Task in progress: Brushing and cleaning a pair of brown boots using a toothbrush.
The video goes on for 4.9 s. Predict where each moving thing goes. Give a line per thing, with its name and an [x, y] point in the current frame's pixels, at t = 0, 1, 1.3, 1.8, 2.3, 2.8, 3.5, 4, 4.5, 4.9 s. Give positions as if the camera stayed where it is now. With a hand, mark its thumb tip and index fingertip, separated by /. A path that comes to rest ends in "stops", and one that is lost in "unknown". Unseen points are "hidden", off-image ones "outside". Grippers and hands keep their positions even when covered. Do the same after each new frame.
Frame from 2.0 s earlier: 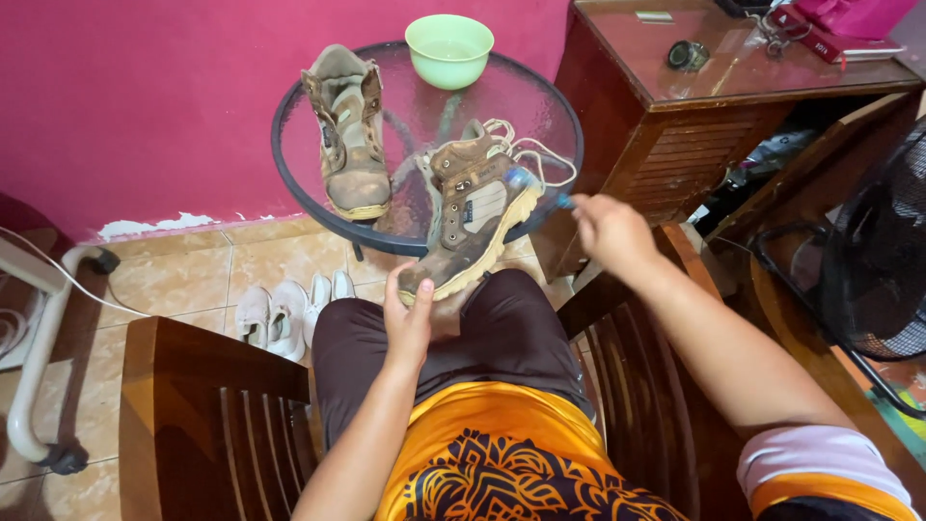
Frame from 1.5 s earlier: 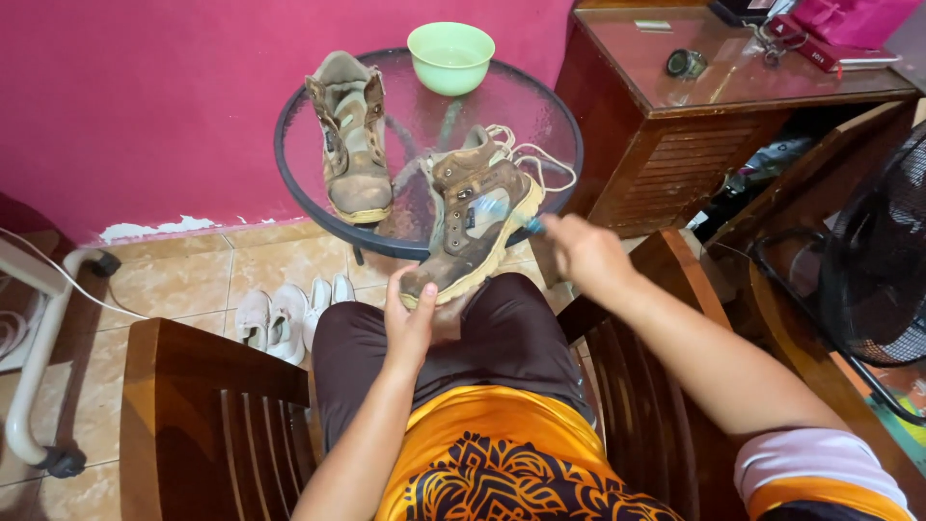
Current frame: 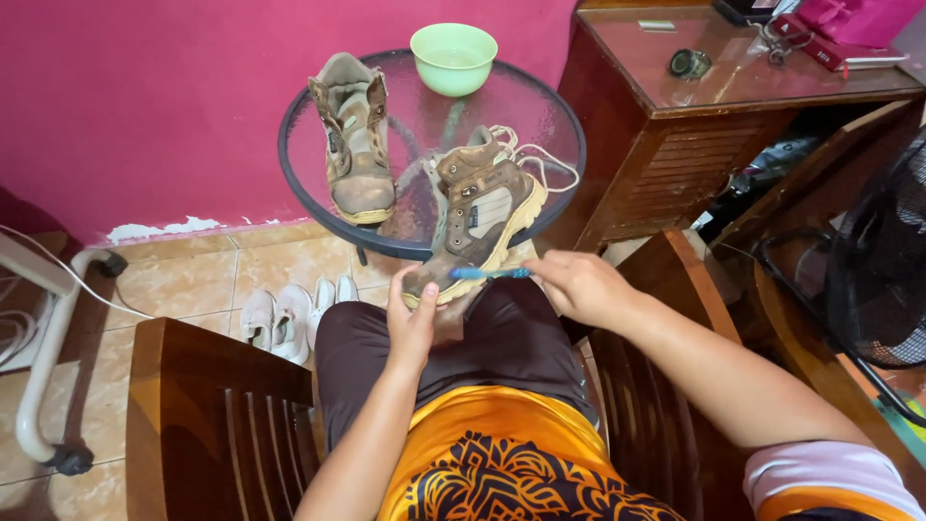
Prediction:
blue toothbrush: [498, 272] [558, 200] [518, 249] [506, 265] [503, 266] [497, 273] [536, 225] [536, 225] [539, 218] [522, 240]
right hand: [542, 276]/[527, 268] [583, 224]/[575, 211] [553, 257]/[541, 247] [549, 268]/[531, 259] [545, 271]/[534, 260] [539, 276]/[529, 269] [567, 237]/[560, 228] [568, 237]/[556, 227] [568, 234]/[558, 222] [559, 249]/[549, 238]

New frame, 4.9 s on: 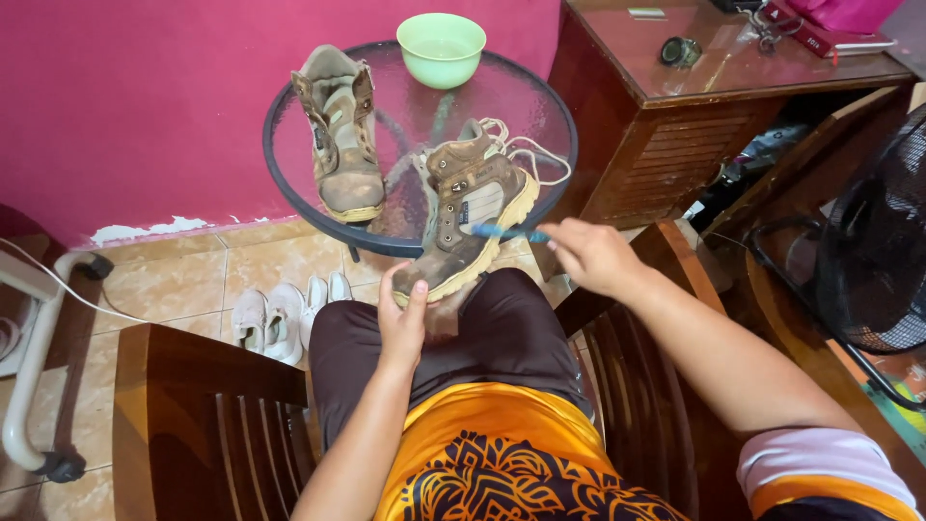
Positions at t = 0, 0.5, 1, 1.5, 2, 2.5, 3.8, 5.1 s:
blue toothbrush: [515, 234] [521, 228] [530, 210] [542, 203] [547, 194] [532, 212] [543, 194] [543, 218]
right hand: [553, 243]/[542, 232] [553, 240]/[542, 226] [558, 228]/[551, 215] [568, 223]/[561, 210] [567, 220]/[558, 207] [558, 233]/[548, 222] [565, 216]/[560, 204] [573, 234]/[561, 222]

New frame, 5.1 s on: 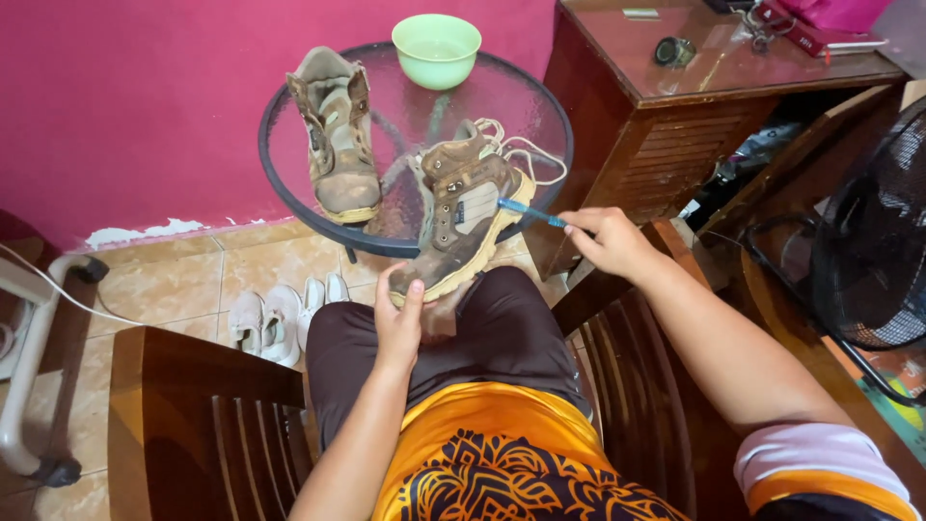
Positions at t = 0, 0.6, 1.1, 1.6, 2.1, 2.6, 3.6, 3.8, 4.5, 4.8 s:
blue toothbrush: [538, 216] [539, 214] [541, 204] [549, 190] [547, 190] [537, 210] [547, 192] [535, 216] [543, 194] [546, 198]
right hand: [568, 231]/[556, 220] [568, 231]/[554, 220] [569, 224]/[557, 213] [574, 213]/[565, 201] [573, 212]/[564, 199] [564, 227]/[554, 215] [575, 214]/[566, 203] [566, 231]/[553, 221] [574, 214]/[564, 201] [574, 216]/[565, 205]

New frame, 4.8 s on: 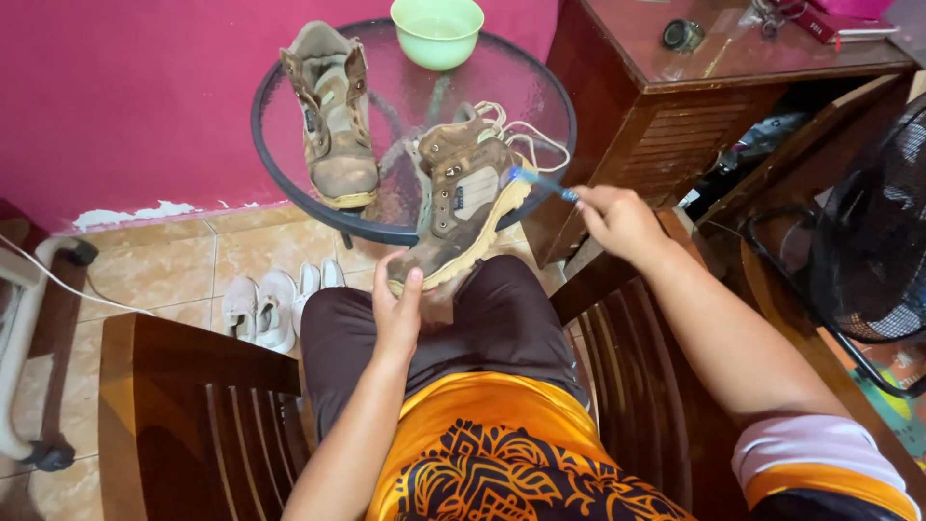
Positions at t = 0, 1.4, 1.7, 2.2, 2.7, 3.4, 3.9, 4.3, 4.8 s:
brown hiking boot: [457, 203] [459, 206] [459, 205] [459, 205] [461, 207] [465, 217] [469, 223] [473, 227] [464, 225]
blue toothbrush: [548, 187] [543, 172] [551, 167] [543, 176] [542, 185] [540, 189] [549, 172] [532, 178] [527, 168]
left hand: [415, 267]/[398, 250] [422, 273]/[403, 252] [423, 275]/[404, 252] [423, 273]/[403, 251] [423, 272]/[403, 250] [401, 259]/[425, 257] [432, 268]/[450, 270] [440, 277]/[447, 265] [439, 274]/[448, 268]
right hand: [577, 205]/[568, 194] [571, 196]/[566, 186] [575, 195]/[571, 185] [567, 202]/[565, 192] [568, 208]/[559, 192] [562, 214]/[552, 201] [571, 199]/[563, 189] [555, 209]/[544, 183] [554, 199]/[540, 178]

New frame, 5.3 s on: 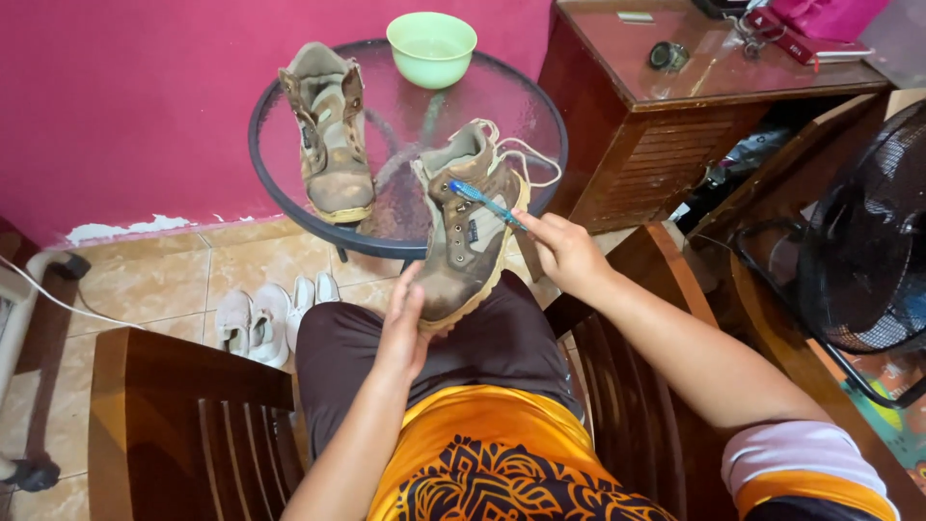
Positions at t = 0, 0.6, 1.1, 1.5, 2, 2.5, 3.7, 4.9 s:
blue toothbrush: [491, 205] [483, 256] [495, 234] [504, 230] [497, 259] [518, 183] [506, 197] [543, 172]
left hand: [422, 284]/[414, 261] [459, 300]/[424, 260] [458, 305]/[422, 260] [456, 303]/[422, 258] [440, 299]/[414, 261] [445, 300]/[417, 262] [453, 298]/[422, 259] [446, 297]/[420, 261]
right hand: [535, 236]/[515, 218] [541, 268]/[511, 260] [558, 254]/[529, 237] [566, 249]/[537, 236] [539, 264]/[518, 260] [555, 215]/[544, 198] [545, 221]/[535, 207] [566, 207]/[559, 196]

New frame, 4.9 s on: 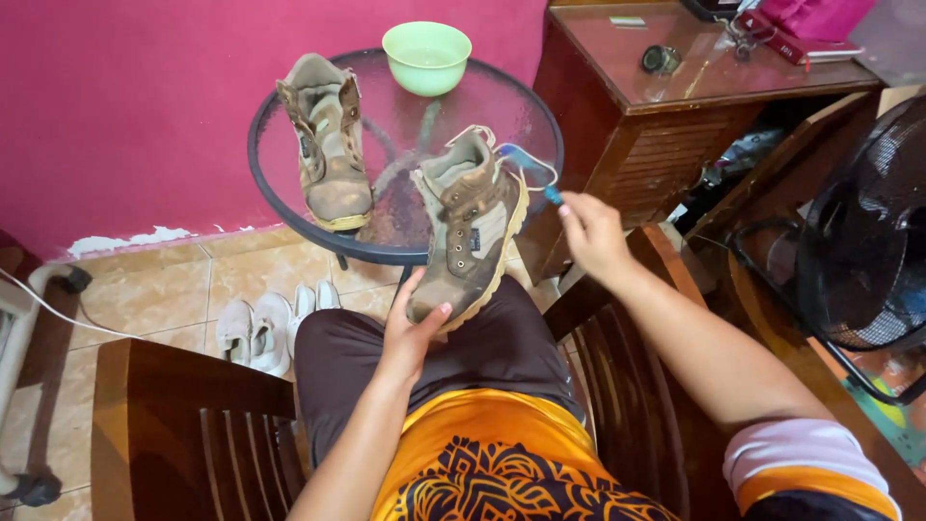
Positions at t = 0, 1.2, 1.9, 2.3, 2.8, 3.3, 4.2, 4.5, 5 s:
blue toothbrush: [538, 175] [518, 228] [510, 246] [500, 265] [524, 218] [549, 190] [544, 188] [497, 264] [499, 263]
right hand: [562, 208]/[555, 198] [546, 234]/[540, 229] [547, 250]/[543, 245] [532, 264]/[528, 261] [552, 228]/[553, 223] [572, 211]/[573, 206] [567, 208]/[566, 206] [529, 267]/[521, 257] [533, 263]/[522, 254]

